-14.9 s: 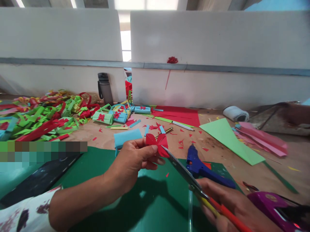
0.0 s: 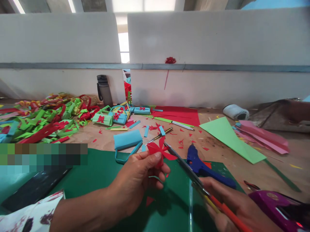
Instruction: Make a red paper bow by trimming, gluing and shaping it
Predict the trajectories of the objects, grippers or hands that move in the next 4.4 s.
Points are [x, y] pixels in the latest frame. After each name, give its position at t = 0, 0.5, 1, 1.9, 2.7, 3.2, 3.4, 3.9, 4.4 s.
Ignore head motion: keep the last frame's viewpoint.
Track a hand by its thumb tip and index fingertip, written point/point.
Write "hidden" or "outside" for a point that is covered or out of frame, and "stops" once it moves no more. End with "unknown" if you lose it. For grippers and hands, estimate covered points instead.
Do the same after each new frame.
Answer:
red paper bow cutout: [161, 151] [161, 151] [158, 149] [156, 153] [165, 165] [172, 163] [169, 173] [167, 188] [167, 186]
scissors with yellow and orange handles: [204, 191] [204, 191] [206, 188] [165, 146] [160, 150] stops
left hand: [162, 154]/[163, 163] [162, 154]/[163, 164] [161, 151]/[161, 160] [162, 161]/[161, 167] [171, 170]/[174, 178] [169, 163]/[169, 170] [164, 159]/[164, 155] [157, 189]/[165, 189] [158, 194]/[161, 196]
right hand: [203, 205]/[193, 187] [202, 201]/[193, 197] [204, 205]/[190, 184] [153, 165]/[152, 161] [169, 172]/[166, 160] [180, 173]/[178, 159] [177, 181]/[167, 160] [173, 184]/[162, 166] [188, 198]/[170, 196]

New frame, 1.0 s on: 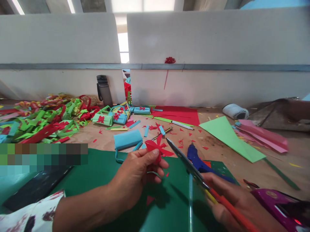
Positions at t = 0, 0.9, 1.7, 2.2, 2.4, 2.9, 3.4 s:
red paper bow cutout: [158, 148] [156, 152] [165, 164] [172, 162] [169, 172] [167, 187] [167, 185]
scissors with yellow and orange handles: [205, 186] [165, 145] [160, 150] stops
left hand: [161, 150]/[161, 160] [162, 160]/[161, 166] [171, 169]/[174, 177] [169, 163]/[169, 169] [164, 158]/[164, 154] [157, 188]/[165, 188] [159, 194]/[162, 195]
right hand: [203, 203]/[190, 183] [153, 164]/[152, 161] [169, 171]/[166, 159] [180, 172]/[178, 158] [177, 180]/[167, 159] [173, 183]/[162, 166] [188, 197]/[170, 195]

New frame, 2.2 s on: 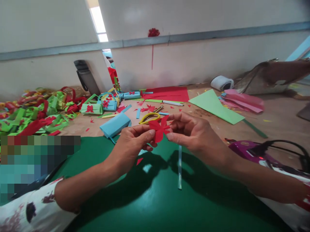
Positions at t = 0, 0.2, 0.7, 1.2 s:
red paper bow cutout: [160, 130] [159, 139] [161, 154] [160, 153]
left hand: [157, 130]/[159, 136] [153, 127]/[154, 126] [151, 156]/[158, 155] [153, 160]/[157, 162]
right hand: [167, 135]/[165, 124] [166, 144]/[157, 130] [166, 151]/[156, 139] [178, 158]/[163, 160]

